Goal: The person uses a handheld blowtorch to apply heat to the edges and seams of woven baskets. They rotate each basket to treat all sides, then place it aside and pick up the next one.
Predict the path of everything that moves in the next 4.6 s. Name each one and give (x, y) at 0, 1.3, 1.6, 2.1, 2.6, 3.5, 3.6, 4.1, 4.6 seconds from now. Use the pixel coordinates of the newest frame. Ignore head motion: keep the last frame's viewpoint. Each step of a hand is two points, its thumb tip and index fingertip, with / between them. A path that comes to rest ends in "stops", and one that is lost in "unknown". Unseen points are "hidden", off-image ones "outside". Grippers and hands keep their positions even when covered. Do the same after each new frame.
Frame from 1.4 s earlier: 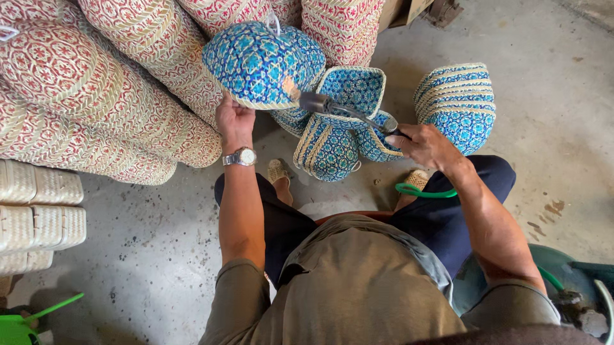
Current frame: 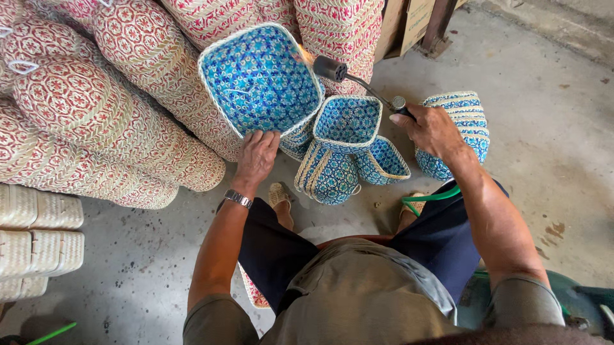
handheld gas blowtorch: (369, 89) (409, 84) (390, 96) (346, 148) (334, 148) (339, 153) (342, 146) (333, 142) (351, 142)
blue patterned woven basket: (261, 81) (351, 147) (351, 165) (324, 140) (299, 120) (251, 110) (254, 109) (270, 114) (260, 116)
left hand: (272, 143)/(276, 133) (328, 156)/(307, 133) (313, 173)/(310, 160) (299, 171)/(294, 163) (287, 164)/(271, 154) (267, 150)/(254, 148) (268, 151)/(256, 149) (281, 158)/(271, 157) (273, 159)/(258, 153)
right hand: (393, 118)/(406, 118) (398, 123)/(410, 123) (387, 132)/(399, 127) (372, 171)/(382, 171) (359, 179)/(372, 178) (364, 183)/(375, 180) (365, 179)/(377, 178) (356, 173)/(365, 169) (372, 171)/(384, 171)

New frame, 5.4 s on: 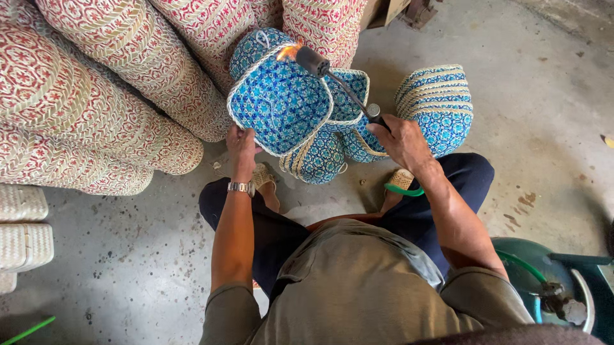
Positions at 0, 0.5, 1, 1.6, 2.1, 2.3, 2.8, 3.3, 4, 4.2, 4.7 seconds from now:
handheld gas blowtorch: (349, 93) (346, 107) (351, 113) (363, 109) (372, 112) (375, 109) (346, 113) (319, 119) (387, 88) (390, 88) (361, 116)
blue patterned woven basket: (280, 100) (289, 99) (302, 104) (273, 112) (264, 122) (259, 111) (283, 100) (306, 104) (329, 136) (331, 142) (278, 112)
left hand: (251, 130)/(249, 126) (260, 127)/(262, 122) (271, 128)/(273, 129) (232, 114)/(227, 106) (216, 109)/(218, 98) (223, 125)/(223, 122) (273, 141)/(268, 138) (289, 145)/(270, 133) (297, 166)/(282, 151) (340, 194)/(324, 164) (253, 139)/(256, 132)
right hand: (372, 130)/(385, 133) (365, 138)/(376, 138) (364, 145)/(376, 147) (389, 137)/(397, 149) (402, 132)/(414, 151) (409, 137)/(417, 155) (375, 141)/(382, 146) (344, 150)/(352, 148) (378, 134)/(390, 138) (378, 133)/(389, 138) (391, 146)/(398, 159)

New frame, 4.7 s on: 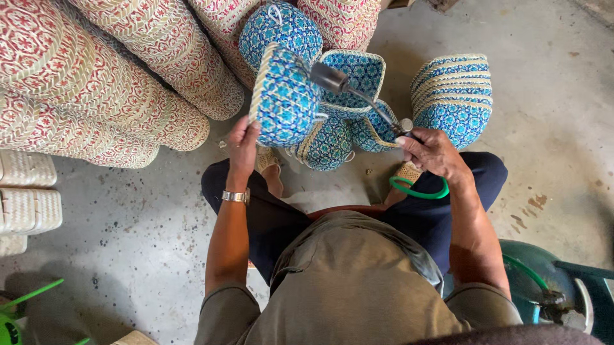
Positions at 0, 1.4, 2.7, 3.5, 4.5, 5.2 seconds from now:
handheld gas blowtorch: (372, 104) (536, 69) (521, 59) (514, 55) (394, 84) (378, 92)
blue patterned woven basket: (285, 96) (276, 24) (286, 14) (280, 17) stops
blue patterned woven basket: (352, 83) (352, 83) (352, 83) (377, 18) (283, 51) (235, 44)
left hand: (258, 123)/(262, 116) (254, 68)/(263, 60) (297, 16)/outside (361, 124)/(361, 94) (221, 79)/(230, 70) (188, 97)/(204, 78)
right hand: (401, 138)/(408, 152) (507, 106)/(494, 114) (492, 99)/(481, 105) (481, 96)/(476, 103) (426, 115)/(428, 136) (408, 122)/(413, 142)

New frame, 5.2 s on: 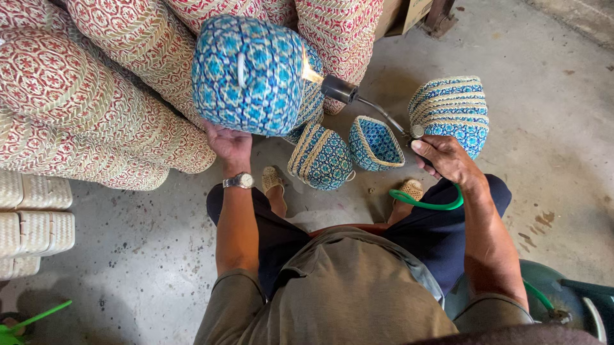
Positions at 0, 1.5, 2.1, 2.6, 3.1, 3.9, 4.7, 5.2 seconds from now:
handheld gas blowtorch: (384, 114) (364, 103) (381, 105) (392, 111) (363, 97) (376, 118) (386, 96) (374, 114)
blue patterned woven basket: (249, 77) (285, 111) (282, 101) (274, 92) (287, 106) (256, 77) (263, 94) (254, 91)
left hand: (201, 120)/(216, 102) (254, 97)/(260, 109) (243, 100)/(253, 95) (227, 103)/(235, 90) (253, 104)/(259, 96) (217, 107)/(226, 101) (209, 91)/(215, 81) (220, 98)/(224, 85)
right hand: (414, 143)/(419, 163) (407, 124)/(413, 132) (419, 128)/(429, 139) (422, 136)/(431, 149) (401, 122)/(406, 129) (408, 144)/(417, 154) (424, 125)/(431, 145) (408, 143)/(419, 161)

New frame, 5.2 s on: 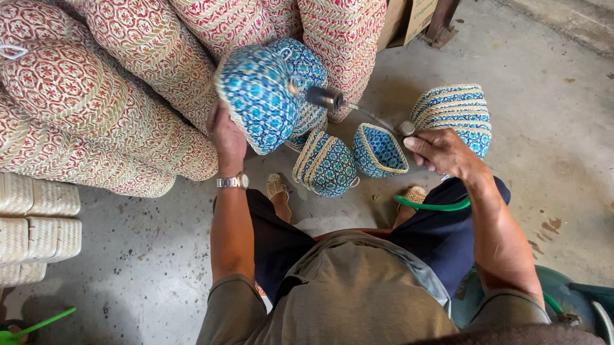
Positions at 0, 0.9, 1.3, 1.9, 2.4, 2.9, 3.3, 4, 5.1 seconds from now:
handheld gas blowtorch: (372, 116) (356, 74) (370, 74) (383, 78) (383, 90) (354, 128) (333, 146) (337, 134) (324, 137)
blue patterned woven basket: (257, 98) (277, 90) (273, 97) (320, 125) (346, 162) (327, 144) (310, 129) (307, 122) (272, 100)
left hand: (225, 103)/(229, 91) (297, 149)/(304, 141) (310, 151)/(315, 138) (368, 169)/(359, 140) (302, 161)/(300, 155) (291, 169)/(293, 161) (290, 169)/(291, 160) (291, 166)/(288, 157) (277, 153)/(262, 145)
right hand: (406, 143)/(417, 161) (381, 104)/(394, 107) (383, 116)/(394, 118) (375, 128)/(389, 132) (391, 138)/(406, 134) (384, 157)/(391, 157) (353, 174)/(368, 172) (354, 165)/(367, 167) (345, 162)/(358, 164)

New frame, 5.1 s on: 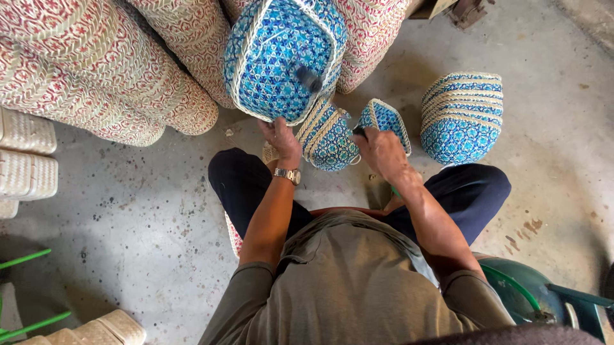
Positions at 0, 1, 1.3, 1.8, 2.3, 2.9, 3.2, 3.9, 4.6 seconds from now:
handheld gas blowtorch: (336, 107) (379, 100) (383, 101) (388, 85) (380, 94) (390, 90) (361, 93) (409, 89) (385, 87)
blue patterned woven basket: (283, 59) (285, 52) (286, 54) (300, 71) (324, 76) (324, 84) (328, 97) (358, 130) (265, 79)
left hand: (281, 118)/(266, 107) (275, 105)/(260, 100) (265, 100)/(254, 92) (270, 102)/(266, 95) (288, 98)/(287, 93) (288, 96)/(285, 93) (290, 108)/(289, 110) (344, 182)/(336, 149) (212, 102)/(226, 90)
right hand: (354, 137)/(366, 140) (391, 142)/(398, 145) (398, 140)/(403, 153) (402, 124)/(406, 139) (385, 124)/(397, 130) (399, 130)/(407, 133) (381, 135)/(388, 139) (393, 140)/(404, 145) (413, 126)/(415, 146)

